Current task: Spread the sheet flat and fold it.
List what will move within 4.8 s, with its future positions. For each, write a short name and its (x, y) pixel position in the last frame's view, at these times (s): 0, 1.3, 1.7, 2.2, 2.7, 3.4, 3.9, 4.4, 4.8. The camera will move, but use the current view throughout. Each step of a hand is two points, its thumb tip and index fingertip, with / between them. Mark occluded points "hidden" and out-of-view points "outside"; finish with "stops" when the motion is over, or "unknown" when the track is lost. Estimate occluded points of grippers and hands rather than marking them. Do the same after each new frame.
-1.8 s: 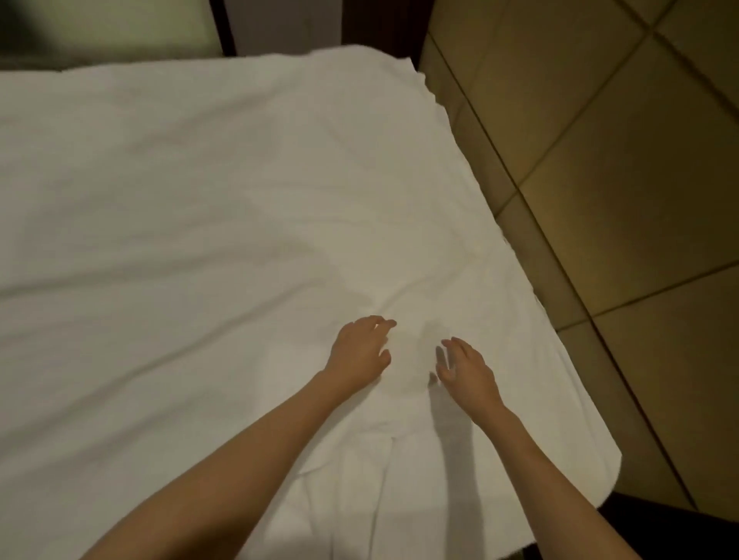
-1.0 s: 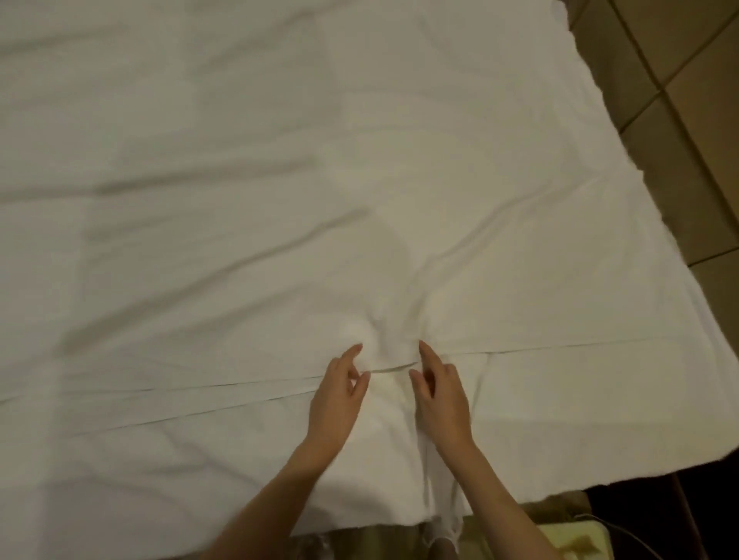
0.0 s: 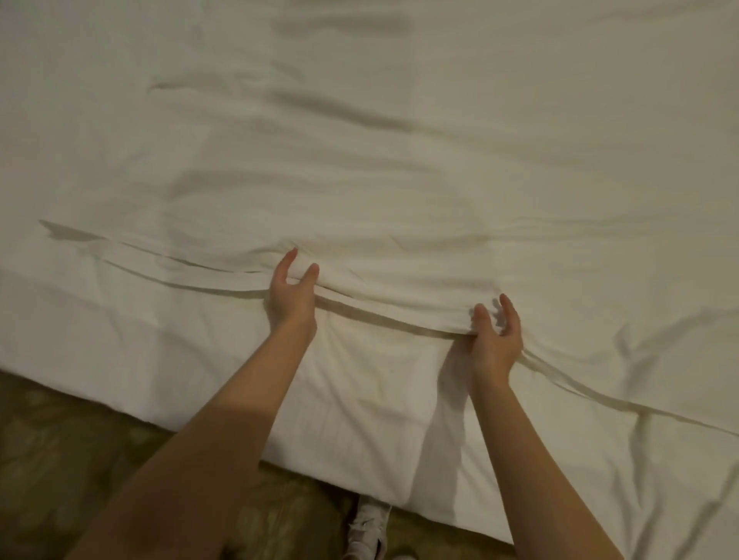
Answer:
white bed sheet: (439, 162) (427, 173) (396, 155) (405, 166) (392, 197) (403, 198) (443, 208) (460, 229) (444, 247)
left hand: (315, 265)/(297, 247) (156, 254)/(113, 233) (71, 210)/(34, 195) (45, 277)/(42, 262) (0, 317)/(1, 302) (224, 376)/(199, 345) (452, 382)/(429, 361) (476, 433)/(468, 411) (465, 504)/(456, 472)
right hand: (479, 308)/(499, 296) (298, 303)/(320, 291) (249, 273)/(262, 260) (246, 313)/(241, 302) (199, 365)/(194, 350) (341, 390)/(382, 378) (588, 397)/(621, 382) (648, 452)/(662, 431) (639, 546)/(647, 520)

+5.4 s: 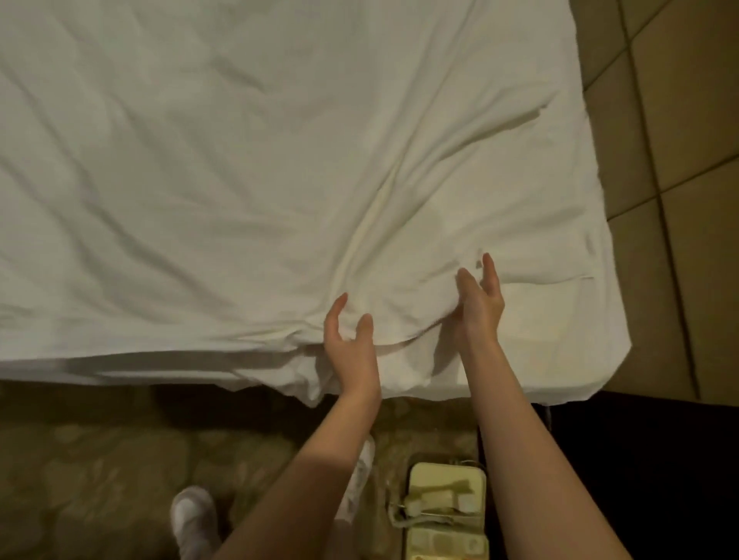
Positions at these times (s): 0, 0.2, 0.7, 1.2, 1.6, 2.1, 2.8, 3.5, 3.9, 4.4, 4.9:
white bed sheet: (277, 173) (314, 164) (369, 165) (367, 191) (260, 185) (260, 185) (260, 185) (260, 185) (398, 9) outside outside
left hand: (367, 313)/(348, 291) (427, 276)/(404, 253) (464, 347)/(457, 320) (468, 362)/(463, 338) (487, 362)/(479, 348) (421, 53)/(423, 38) outside outside outside outside outside
right hand: (458, 274)/(483, 258) (500, 252)/(523, 236) (581, 330)/(591, 318) (582, 379)/(598, 365) (564, 347)/(571, 334) (552, 137)/(559, 116) outside outside outside outside outside

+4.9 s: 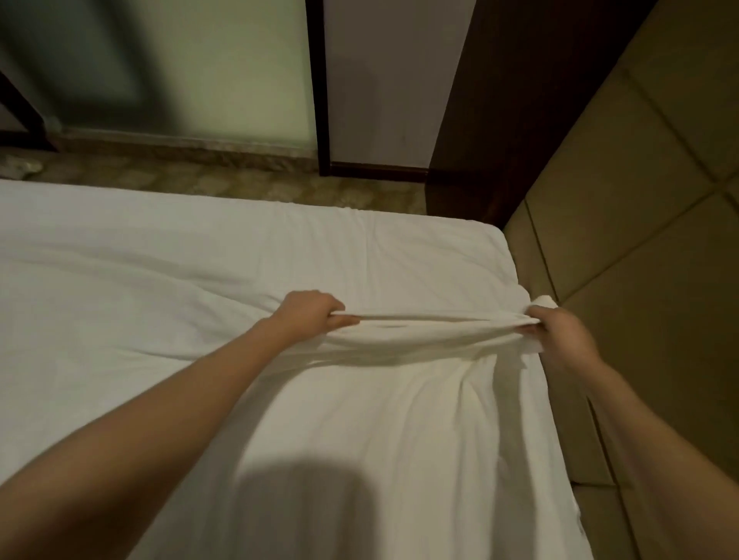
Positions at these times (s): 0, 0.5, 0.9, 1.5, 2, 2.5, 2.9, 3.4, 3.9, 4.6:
white bed sheet: (277, 416) outside outside outside outside (202, 543) (202, 543) (202, 543) outside (138, 538)
left hand: (358, 315)/(324, 322) outside outside outside outside outside outside outside outside outside
right hand: (522, 326)/(526, 334) outside outside outside outside outside outside outside outside outside

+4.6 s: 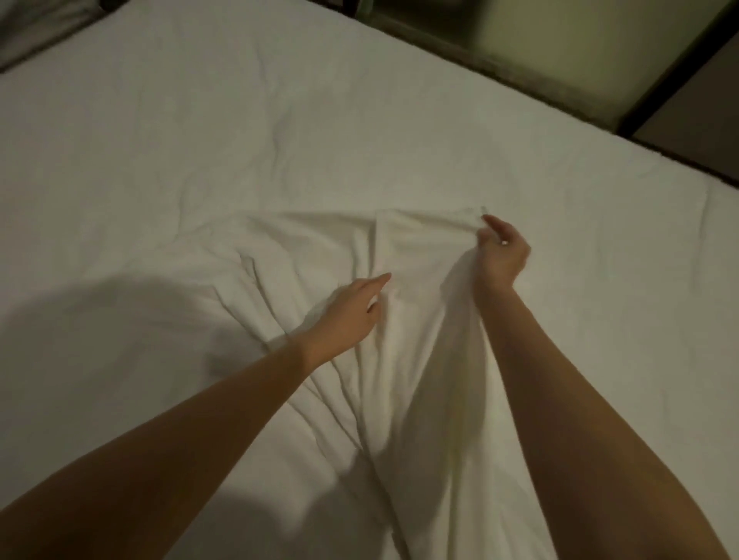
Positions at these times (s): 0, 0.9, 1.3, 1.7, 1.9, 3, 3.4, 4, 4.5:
white bed sheet: (358, 416) (310, 412) (386, 463) (408, 465) (399, 477) (389, 468) (340, 466) (326, 432) (335, 451)
left hand: (378, 301)/(387, 271) (198, 135)/(240, 178) outside outside outside (73, 339)/(86, 324) (162, 255)/(175, 255) (174, 174)/(180, 180) (109, 240)/(120, 252)
right hand: (480, 236)/(481, 220) (149, 219)/(113, 208) outside outside outside (89, 424)/(131, 374) (162, 314)/(183, 281) (184, 265)/(200, 236) (162, 274)/(184, 247)

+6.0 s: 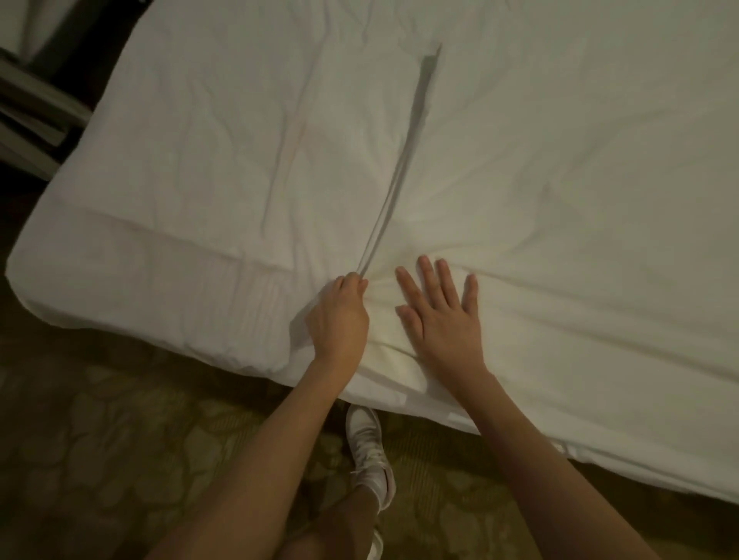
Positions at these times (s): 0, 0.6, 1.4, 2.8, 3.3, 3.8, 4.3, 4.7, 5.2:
white bed sheet: (566, 277) (590, 290) (590, 290) (590, 290) (590, 290) outside outside outside outside
left hand: (360, 279)/(358, 291) (416, 258)/(417, 220) outside outside outside outside outside outside outside
right hand: (404, 303)/(406, 267) (487, 319)/(481, 291) outside outside outside outside outside outside outside

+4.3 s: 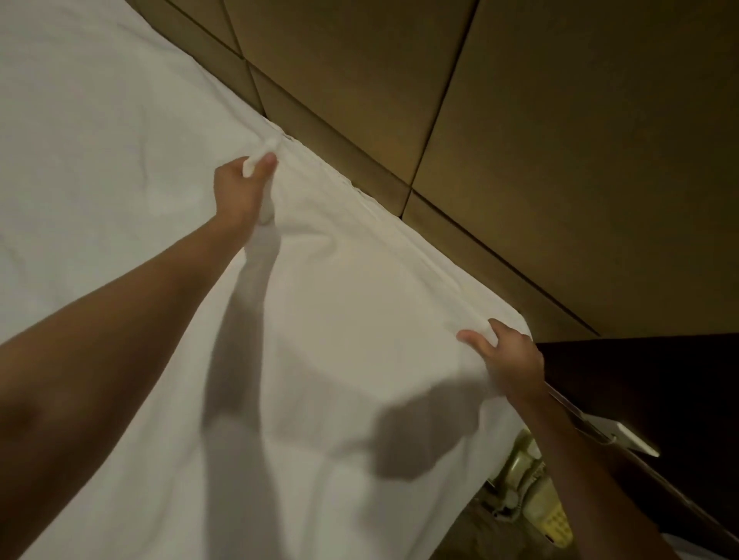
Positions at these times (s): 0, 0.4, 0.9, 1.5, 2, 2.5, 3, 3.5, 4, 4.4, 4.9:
white bed sheet: (300, 393) (235, 476) outside outside outside outside outside outside outside outside outside
left hand: (272, 157)/(266, 183) (183, 214)/(196, 231) outside outside outside outside outside outside outside outside outside
right hand: (461, 326)/(484, 338) (444, 393)/(472, 369) outside outside outside outside outside outside outside outside outside

